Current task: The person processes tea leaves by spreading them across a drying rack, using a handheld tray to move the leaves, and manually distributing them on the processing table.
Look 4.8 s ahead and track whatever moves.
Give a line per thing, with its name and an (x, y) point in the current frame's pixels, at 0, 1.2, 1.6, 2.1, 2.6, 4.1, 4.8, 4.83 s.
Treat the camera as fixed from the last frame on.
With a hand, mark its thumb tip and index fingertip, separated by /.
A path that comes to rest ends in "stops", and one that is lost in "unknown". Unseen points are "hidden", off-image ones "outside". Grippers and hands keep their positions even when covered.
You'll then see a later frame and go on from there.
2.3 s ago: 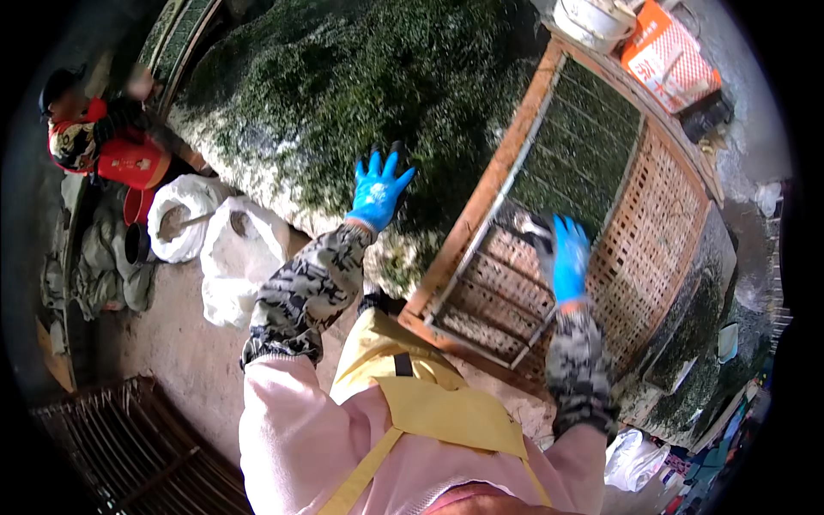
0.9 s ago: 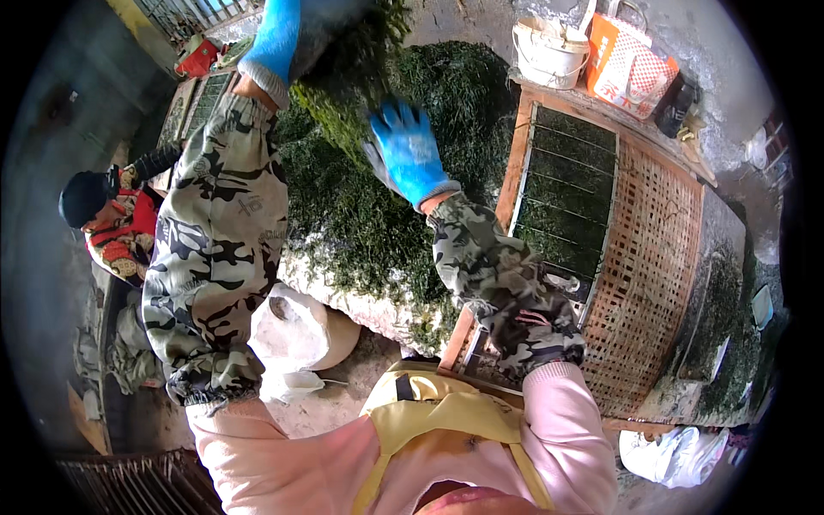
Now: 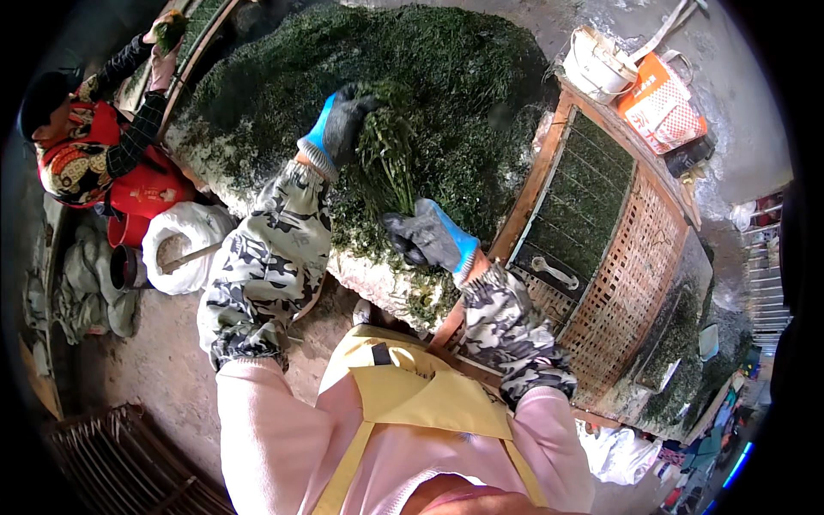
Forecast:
bunch of long green strands: (386, 148) (407, 116) outside (706, 18) (527, 58) (399, 189) (482, 174) (481, 176)
left hand: (380, 104)/(383, 89) (405, 183)/(411, 170) (403, 180)/(407, 164) (386, 167)/(387, 150) (363, 170)/(375, 111) (388, 209)/(404, 197) (331, 220)/(331, 193) (338, 224)/(343, 203)
right hand: (401, 224)/(386, 219) (454, 89)/(436, 109) outside unknown

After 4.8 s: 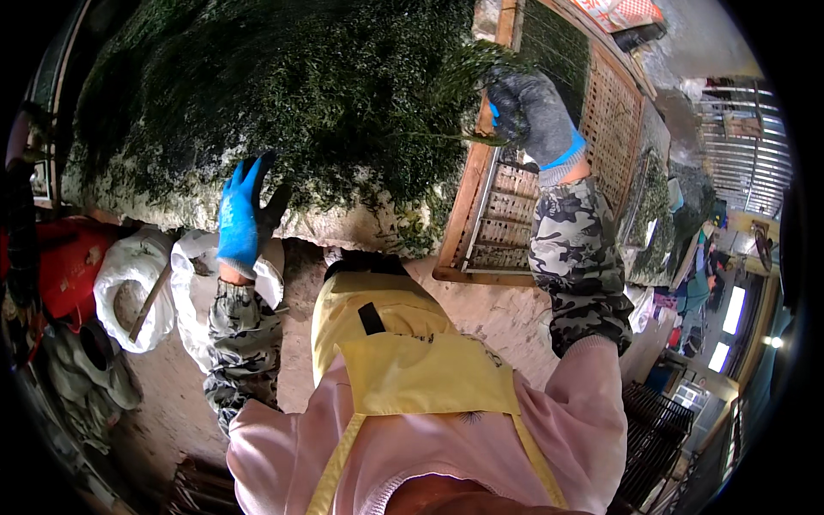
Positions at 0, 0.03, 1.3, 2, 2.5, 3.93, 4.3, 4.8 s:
bunch of long green strands: (469, 75) (469, 77) (498, 179) (501, 175) (508, 179) (511, 179) stops
handful of chopped green leaves: hidden hidden hidden hidden hidden (643, 211) (662, 223) (685, 198)
left hand: (285, 185)/(273, 153) (299, 186)/(294, 158) (510, 215)/(521, 188) (488, 200)/(502, 178) (486, 207)/(498, 185) (515, 213)/(521, 191) (515, 210)/(527, 193) (503, 258)/(514, 241)
right hand: (510, 73)/(499, 92) (507, 82)/(496, 102) (538, 178)/(525, 172) (527, 191)/(517, 191) (547, 210)/(551, 190) (630, 208)/(641, 209) (664, 222)/(668, 220) (697, 218)/(698, 204)

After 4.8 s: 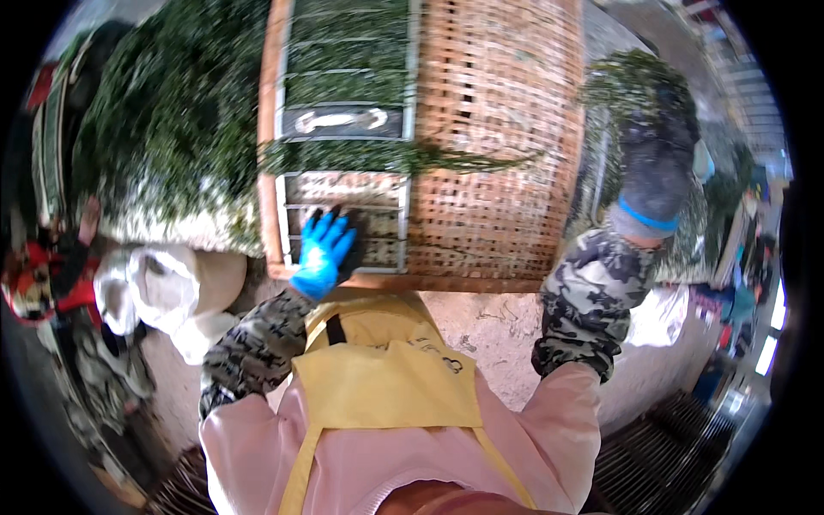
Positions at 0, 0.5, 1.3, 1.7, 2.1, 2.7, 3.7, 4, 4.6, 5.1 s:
bunch of long green strands: (348, 156) (374, 156) (349, 157) (341, 156) (376, 158) (355, 155) (341, 152) (348, 154) stops
handful of chopped green leaves: (627, 85) (299, 155) (343, 155) (339, 154) (373, 156) (359, 153) (338, 150) hidden hidden hidden
left hand: (350, 255)/(354, 232) (316, 278)/(317, 260) (304, 197)/(311, 170) (295, 209)/(298, 180) (334, 235)/(340, 215) (325, 194)/(335, 165) (397, 190)/(405, 168) (332, 173)/(341, 152) (276, 177)/(260, 145) (277, 166)/(284, 146)
right hand: (676, 124)/(667, 92) (322, 169)/(314, 143) (392, 146)/(396, 134) (416, 145)/(400, 141) (339, 140)/(324, 136) (425, 141)/(420, 134) (400, 123)/(394, 114) (383, 152)/(389, 132) (308, 142)/(294, 152) (307, 177)/(309, 157)

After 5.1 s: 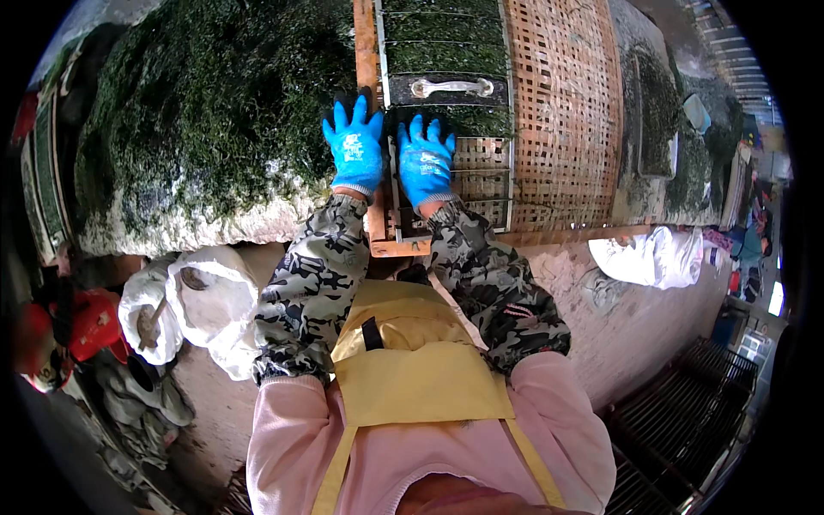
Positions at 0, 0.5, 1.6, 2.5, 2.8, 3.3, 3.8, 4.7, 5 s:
dark press plate with metal handle: (451, 89) (451, 89) (451, 89) (451, 89) (451, 89) (438, 116) (430, 117) (465, 123) (465, 123)
left hand: (373, 135)/(379, 114) (424, 89)/(419, 85) (377, 127)/(355, 101) (455, 186)/(452, 161) (438, 210)/(442, 186) (416, 157)/(418, 131) (324, 190)/(316, 168) (177, 54)/(184, 40) unknown
right hand: (407, 146)/(404, 125) (400, 146)/(397, 128) (525, 124)/(510, 121) (513, 123)/(506, 127) (460, 90)/(465, 71) (446, 116)/(433, 95) (452, 123)/(437, 106) (374, 92)/(378, 62) (286, 1)/outside

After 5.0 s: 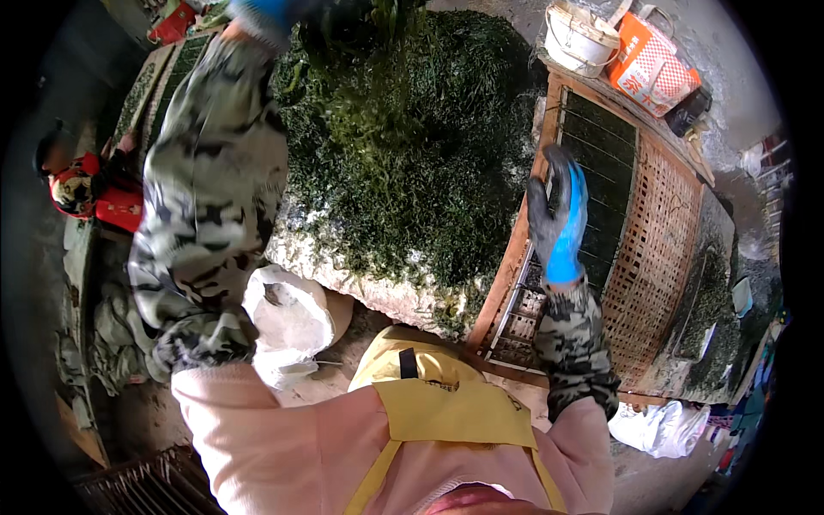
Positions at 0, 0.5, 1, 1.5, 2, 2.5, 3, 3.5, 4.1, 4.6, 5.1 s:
bunch of long green strands: (360, 58) (449, 105) (494, 143) (426, 198) (413, 139) (351, 188) (619, 64) (690, 103) (501, 318) (541, 322) (551, 316)
left hand: outside (408, 23)/outside (479, 40)/(488, 11) (376, 142)/(379, 139) (360, 198)/(344, 178) (401, 181)/(396, 155) (404, 179)/(392, 166) (370, 181)/(378, 166) (480, 335)/(501, 328) (508, 301)/(515, 286) (504, 322)/(512, 304)
right hand: (534, 179)/(549, 149) (430, 193)/(429, 163) (450, 112)/(433, 87) (442, 222)/(427, 212) (450, 77)/(422, 62) (374, 172)/(370, 179) outside unknown

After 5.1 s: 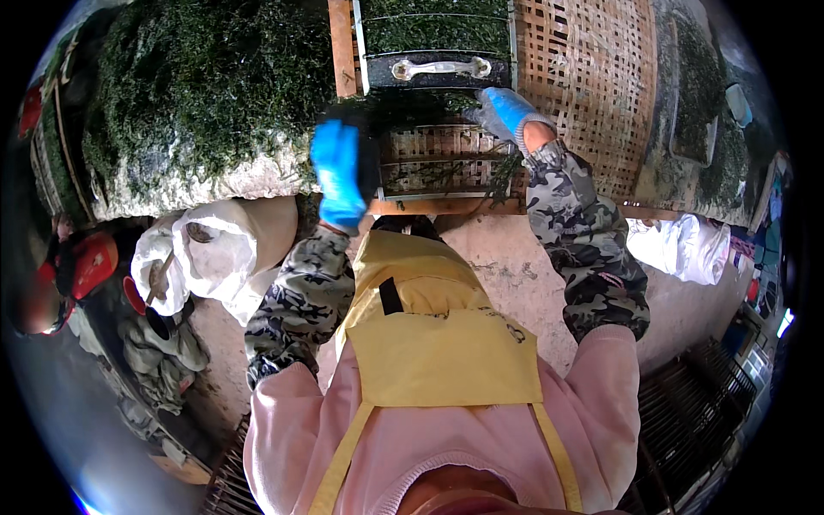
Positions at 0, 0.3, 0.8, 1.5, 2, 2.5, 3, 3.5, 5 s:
bunch of long green strands: (418, 108) (443, 107) (450, 107) (473, 108) (480, 110) (480, 108) (484, 116) (430, 113) (444, 110)
handful of chopped green leaves: hidden hidden hidden (699, 127) (713, 128) hidden (375, 108) (432, 105) (437, 103)
left hand: (367, 143)/(361, 115) (406, 142)/(421, 114) (405, 143)/(420, 117) (378, 150)/(378, 121) (378, 147)/(382, 119) (389, 141)/(396, 115) (398, 216)/(392, 191) (399, 146)/(407, 120) (440, 195)/(440, 171)
right hand: (473, 109)/(473, 114) (503, 98)/(494, 98) (527, 110)/(524, 107) (704, 126)/(698, 116) (720, 128)/(722, 121) unknown

